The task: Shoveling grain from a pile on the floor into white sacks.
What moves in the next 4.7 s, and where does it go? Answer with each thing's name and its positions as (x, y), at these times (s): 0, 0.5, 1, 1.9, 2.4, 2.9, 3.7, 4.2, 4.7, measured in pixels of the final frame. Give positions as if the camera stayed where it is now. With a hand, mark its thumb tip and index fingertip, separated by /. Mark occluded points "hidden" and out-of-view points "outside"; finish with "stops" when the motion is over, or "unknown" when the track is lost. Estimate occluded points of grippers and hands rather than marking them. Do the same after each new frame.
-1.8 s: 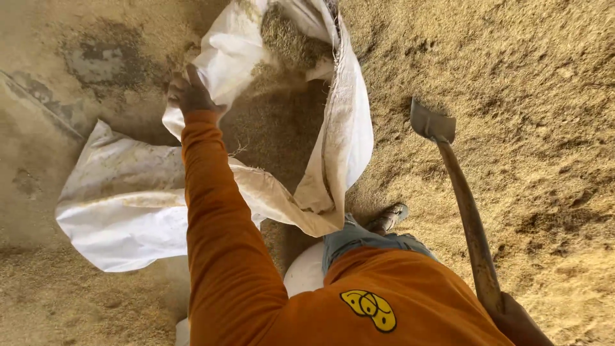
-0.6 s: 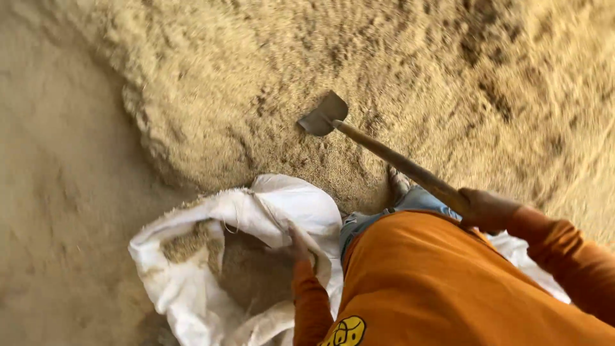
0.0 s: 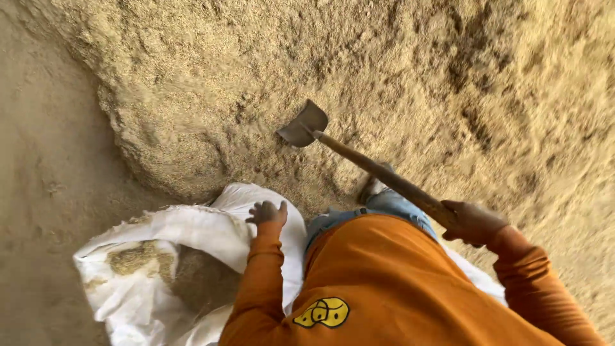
wooden-handled metal shovel: (365, 163) (356, 145) (283, 3) outside outside (259, 56) (219, 145) (204, 212) (184, 211)
left hand: (289, 200)/(270, 203) (366, 134)/(366, 141) (320, 26)/(319, 35) outside/(299, 3) outside (286, 44)/(288, 55) (232, 121)/(241, 121) (207, 192)/(213, 192) (188, 200)/(197, 195)
right hand: (444, 229)/(438, 212) (452, 208)/(452, 197) (345, 128)/(356, 122) (351, 100)/(356, 89) (359, 88)/(368, 76) (405, 110)/(411, 110) (393, 76)/(387, 59) (331, 84)/(348, 85) (335, 76)/(348, 70)

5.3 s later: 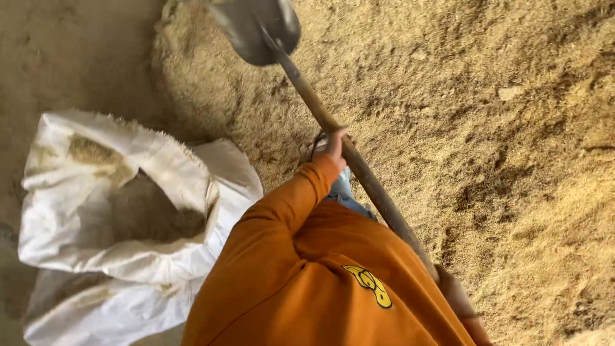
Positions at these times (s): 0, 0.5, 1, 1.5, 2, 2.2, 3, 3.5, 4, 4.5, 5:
wooden-handled metal shovel: (322, 115) (366, 166) (333, 83) (328, 63) (308, 74) (298, 83) (234, 147) (206, 191) (186, 142) (312, 103) (348, 161)
left hand: (350, 130)/(350, 136) (386, 177)/(382, 183) (354, 97)/(350, 102) (349, 77)/(345, 83) (343, 94)/(339, 97) (340, 100)/(337, 105) (264, 138)/(269, 140) (223, 175)/(235, 176) (191, 142)/(206, 142) (329, 117)/(334, 121) (374, 167)/(371, 172)
right hand: (428, 283)/(430, 272) (416, 312)/(419, 306) (403, 220)/(409, 211) (400, 191)/(406, 184) (410, 210)/(416, 203) (424, 209)/(428, 201) (430, 179)/(437, 173) (416, 158)/(428, 159) (418, 170)/(428, 176) (432, 250)/(441, 254) (441, 282)/(450, 271)

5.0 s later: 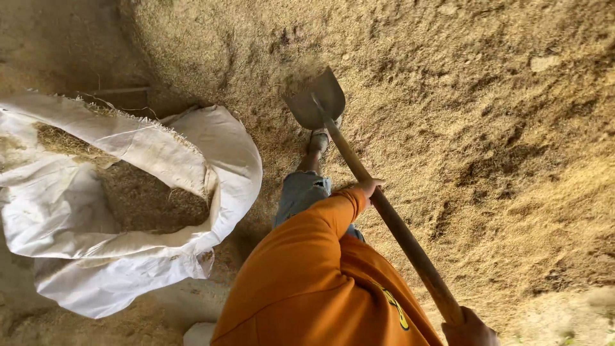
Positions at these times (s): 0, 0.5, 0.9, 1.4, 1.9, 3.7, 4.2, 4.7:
wooden-handled metal shovel: (358, 171) (337, 143) (361, 159) (329, 120) (327, 116) (257, 170) (292, 186) (228, 193)
left hand: (384, 177)/(381, 182) (361, 147)/(365, 149) (384, 163)/(381, 169) (352, 127)/(350, 135) (344, 119)/(344, 126) (290, 159)/(295, 161) (316, 178)/(342, 192) (245, 174)/(263, 180)
right hand: (442, 319)/(452, 307) (431, 264)/(434, 259) (458, 281)/(460, 276) (425, 237)/(424, 236) (427, 213)/(426, 213) (497, 217)/(499, 210) unknown

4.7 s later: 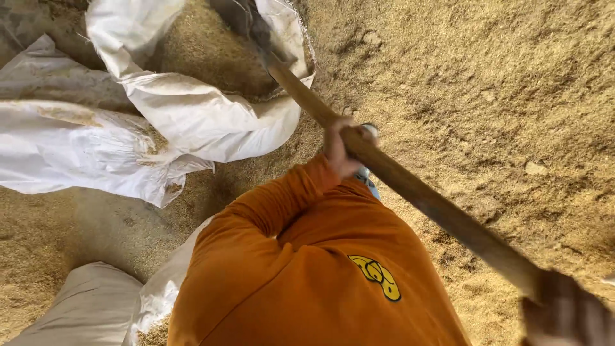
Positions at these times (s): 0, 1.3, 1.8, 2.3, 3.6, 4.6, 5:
wooden-handled metal shovel: (332, 120) (302, 115) (292, 119) (390, 117) (393, 245) (466, 225) (470, 219)
left hand: (350, 116)/(358, 130) (286, 90)/(298, 99) (306, 102)/(307, 109) (427, 132)/(426, 145) (376, 264)/(371, 256) (445, 238)/(435, 230) (456, 233)/(451, 230)

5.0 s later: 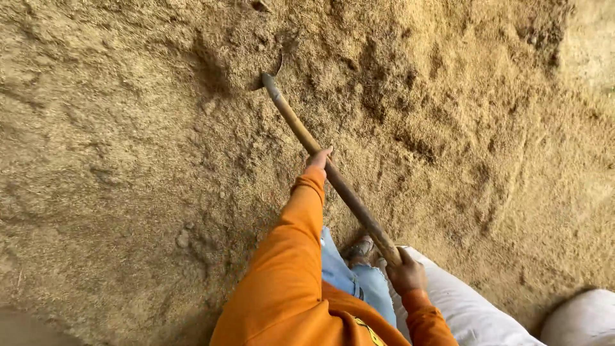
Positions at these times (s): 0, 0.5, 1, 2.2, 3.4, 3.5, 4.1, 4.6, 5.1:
wooden-handled metal shovel: (307, 142) (281, 145) (231, 217) (122, 345) (292, 232) (316, 245) (354, 215) (347, 176) (356, 248)
left hand: (332, 147)/(329, 152) (318, 153)/(316, 158) (269, 204)/(273, 207) outside (314, 238)/(311, 240) (335, 254)/(330, 257) (373, 227)/(365, 230) (363, 187)/(357, 190) (377, 265)/(372, 265)
right hand: (389, 265)/(398, 250) (413, 255)/(421, 238) (423, 239)/(421, 213) (293, 288)/(287, 284) outside outside outside/(384, 343) (367, 304)/(377, 295) outside

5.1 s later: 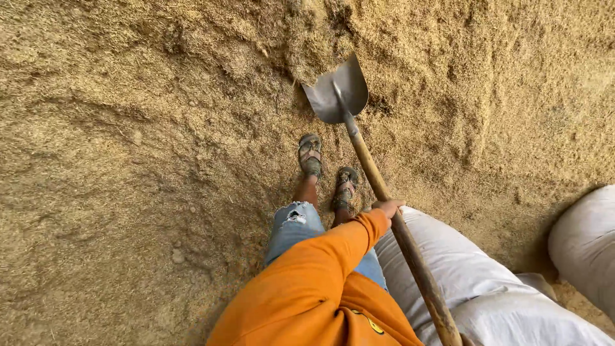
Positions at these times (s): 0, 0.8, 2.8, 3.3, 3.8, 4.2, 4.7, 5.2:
wooden-handled metal shovel: (377, 183) (361, 139) (213, 236) outside outside outside outside (204, 190)
left hand: (405, 195)/(399, 196) (379, 139)/(369, 140) (246, 221)/(258, 213) outside outside outside/(217, 344) outside (172, 185)/(181, 180)
right hand: (443, 323)/(454, 307) (427, 266)/(433, 248) (440, 203)/(427, 180) (248, 302)/(235, 295) outside (168, 333)/outside (305, 218)/(302, 203) (415, 187)/(416, 164)

